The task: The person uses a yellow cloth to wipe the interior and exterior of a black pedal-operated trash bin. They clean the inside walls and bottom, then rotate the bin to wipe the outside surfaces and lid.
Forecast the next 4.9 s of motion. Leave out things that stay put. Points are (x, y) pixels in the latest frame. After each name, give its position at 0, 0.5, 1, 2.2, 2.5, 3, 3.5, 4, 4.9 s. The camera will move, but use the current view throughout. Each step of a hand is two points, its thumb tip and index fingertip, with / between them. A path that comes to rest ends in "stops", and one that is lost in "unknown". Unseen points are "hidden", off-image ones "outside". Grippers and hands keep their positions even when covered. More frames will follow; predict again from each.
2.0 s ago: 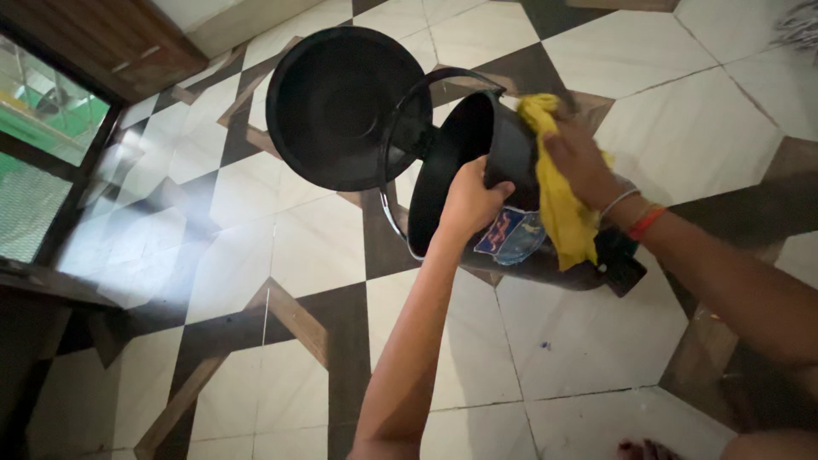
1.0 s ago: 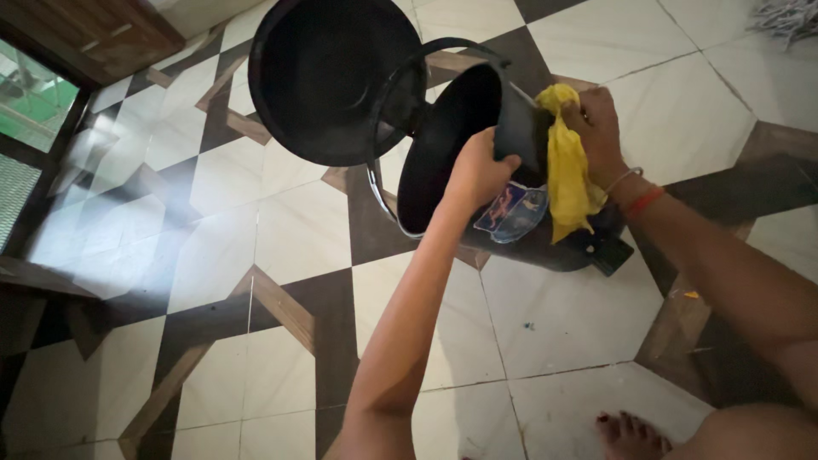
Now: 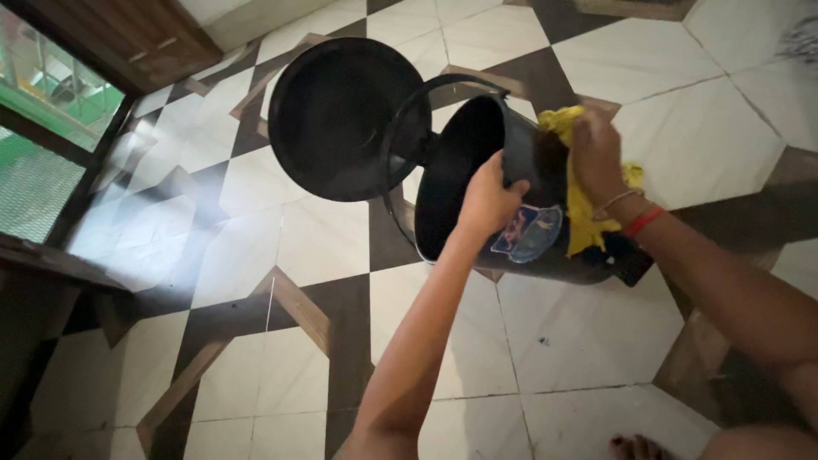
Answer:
black pedal trash bin: (518, 194) (509, 196) (519, 189) (529, 195) (528, 198) (520, 197) (525, 191) (523, 188) (538, 166)
yellow cloth: (578, 181) (568, 143) (605, 192) (607, 144) (617, 196) (582, 139) (628, 192) (589, 142) (611, 165)
left hand: (528, 185)/(517, 153) (529, 183)/(522, 163) (540, 186)/(529, 146) (566, 141)/(549, 138) (552, 172)/(538, 153) (557, 153)/(540, 164) (566, 154)/(553, 161) (555, 142)/(534, 137) (544, 196)/(535, 152)
right hand: (572, 120)/(573, 124) (523, 150)/(526, 104) (577, 133)/(575, 130) (564, 133)/(568, 95) (579, 128)/(569, 141) (562, 137)/(559, 109) (593, 125)/(586, 137) (551, 137)/(550, 114) (613, 121)/(608, 136)

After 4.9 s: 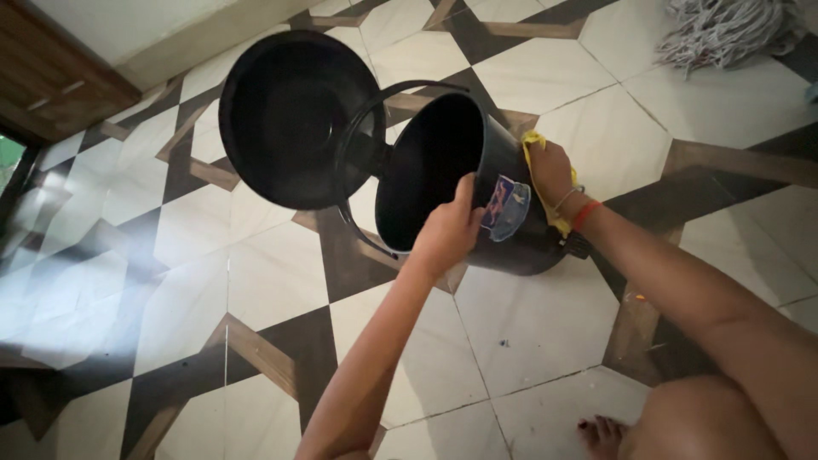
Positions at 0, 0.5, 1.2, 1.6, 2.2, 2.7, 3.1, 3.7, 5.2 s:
black pedal trash bin: (473, 185) (467, 184) (462, 182) (466, 173) (463, 158) (470, 154) (472, 154) (462, 153) (562, 143)
yellow cloth: (539, 179) (516, 161) (524, 153) (533, 148) (534, 138) (557, 167) (552, 153) (530, 183) (579, 128)
left hand: (482, 211)/(469, 172) (475, 168)/(457, 144) (479, 190)/(458, 155) (514, 173)/(491, 133) (507, 177)/(497, 139) (531, 163)/(524, 129) (531, 153)/(527, 124) (524, 155)/(517, 123) (511, 153)/(482, 107)
right hand: (535, 140)/(533, 154) (498, 190)/(505, 150) (503, 174)/(512, 149) (520, 169)/(536, 139) (523, 159)/(521, 147) (561, 146)/(533, 151) (571, 121)/(546, 129) (531, 146)/(532, 139) (572, 120)/(577, 111)

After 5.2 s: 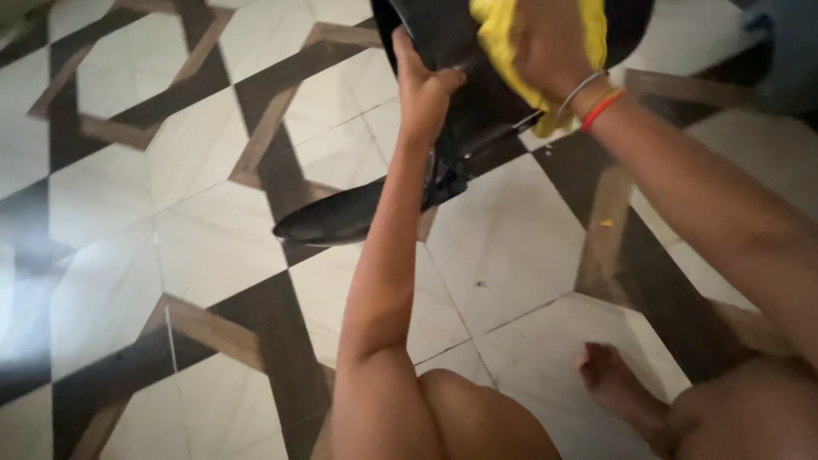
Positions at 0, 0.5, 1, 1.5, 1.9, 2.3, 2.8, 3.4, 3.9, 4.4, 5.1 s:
black pedal trash bin: (511, 57) (554, 9) (510, 31) (534, 16) (541, 20) outside outside outside outside (555, 2) (535, 32)
yellow cloth: (524, 45) (516, 24) (549, 12) (627, 2) outside outside outside (533, 7) outside (562, 3) (571, 53)
left hand: (460, 73)/(425, 19) (466, 68)/(437, 14) (462, 55)/(428, 9) (488, 50)/(455, 1) (503, 48)/outside (478, 18)/outside (496, 12)/outside outside outside (507, 40)/outside (497, 85)/(518, 14)
right hand: (517, 36)/(521, 25) (511, 74)/(508, 28) (539, 34)/(538, 17) outside outside (513, 47)/(514, 3) outside (511, 60)/(511, 15) outside outside outside

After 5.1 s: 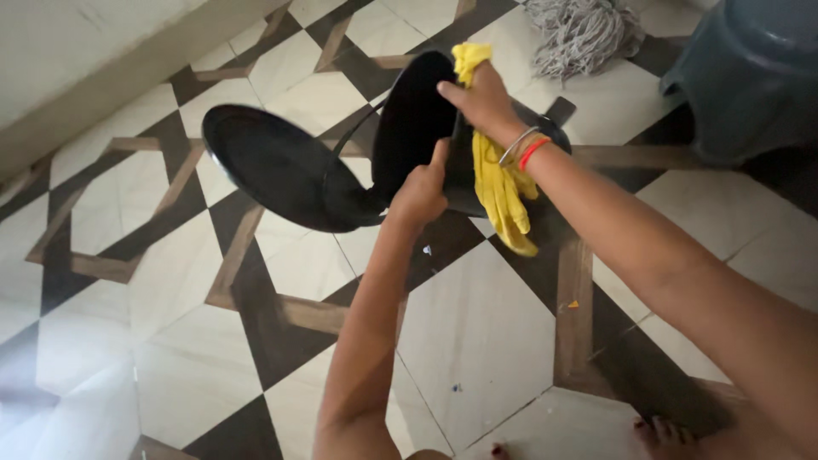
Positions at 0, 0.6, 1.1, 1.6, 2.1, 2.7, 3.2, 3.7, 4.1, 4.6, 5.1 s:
black pedal trash bin: (460, 147) (455, 161) (473, 159) (462, 166) (476, 169) (475, 175) (454, 201) (460, 204) (442, 207) (434, 207) (454, 174)
yellow cloth: (496, 160) (495, 162) (502, 100) (498, 121) (537, 179) (516, 186) (495, 210) (496, 197) (487, 188) (504, 228) (496, 178)
left hand: (434, 192)/(442, 134) (455, 142)/(438, 119) (456, 164)/(458, 132) (455, 159)/(463, 137) (450, 176)/(463, 141) (428, 153)/(422, 171) (437, 137)/(420, 156) (433, 152)/(418, 181) (396, 149)/(391, 185) (381, 157)/(372, 187) (442, 136)/(419, 168)
right hand: (442, 81)/(459, 66) (494, 61)/(486, 85) (533, 27)/(516, 25) (484, 102)/(499, 81) (520, 87)/(508, 90) (491, 78)/(497, 83) (470, 158)/(482, 132) (461, 127)/(461, 116) (453, 172)/(468, 139) (486, 146)/(485, 156) (478, 95)/(492, 85)

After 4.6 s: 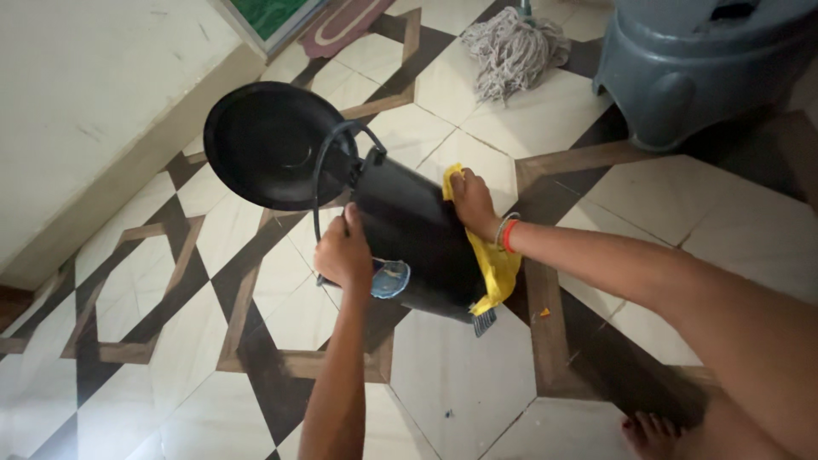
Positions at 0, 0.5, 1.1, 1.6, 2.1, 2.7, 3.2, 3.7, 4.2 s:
black pedal trash bin: (412, 240) (422, 208) (409, 228) (406, 228) (407, 222) (406, 235) (415, 226) (416, 220) (430, 227)
yellow cloth: (486, 245) (465, 202) (448, 219) (453, 217) (464, 228) (457, 221) (414, 180) (470, 215) (440, 182)
left hand: (354, 205)/(352, 233) (403, 176)/(389, 208) (407, 170)/(391, 195) (398, 178)/(383, 207) (376, 187)/(363, 214) (404, 171)/(383, 181) (387, 181)/(373, 204) stops
right hand: (452, 173)/(455, 181) (431, 132)/(443, 119) (429, 197)/(442, 163) (420, 159)/(426, 144) (437, 172)/(444, 158) (430, 175)/(433, 158) (389, 168)/(391, 136) (429, 148)/(440, 133) (442, 213)/(437, 181)

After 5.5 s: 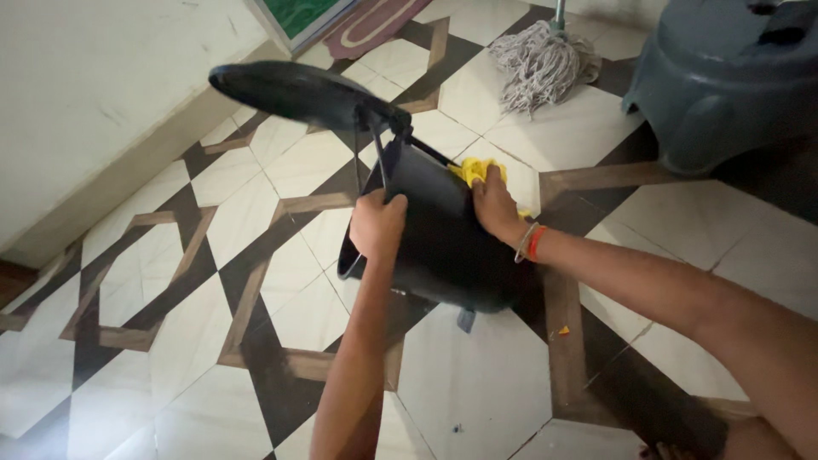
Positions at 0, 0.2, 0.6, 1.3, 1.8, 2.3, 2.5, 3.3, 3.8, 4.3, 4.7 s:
black pedal trash bin: (441, 230) (443, 208) (463, 214) (454, 205) (458, 216) (456, 230) (455, 231) (458, 225) (460, 230) (454, 226) (467, 232)
yellow cloth: (481, 176) (470, 146) (448, 138) (515, 197) (453, 159) (462, 194) (463, 194) (502, 214) (453, 206) (528, 217) (465, 218)
left hand: (399, 201)/(393, 202) (414, 199)/(406, 196) (419, 214)/(415, 205) (402, 228)/(402, 202) (380, 244)/(367, 210) (425, 197)/(388, 181) (419, 156)/(399, 175) (381, 165)/(383, 190) (396, 165)/(389, 179) (374, 170)/(380, 189) (397, 177)/(391, 193)
right hand: (476, 179)/(487, 170) (461, 151)/(471, 133) (448, 139)/(460, 119) (502, 158)/(518, 152) (414, 146)/(438, 115) (427, 156)/(445, 133) (431, 159)/(443, 135) (481, 204)/(483, 169) (420, 189)/(432, 157) (509, 208)/(516, 180) (430, 201)/(438, 161)

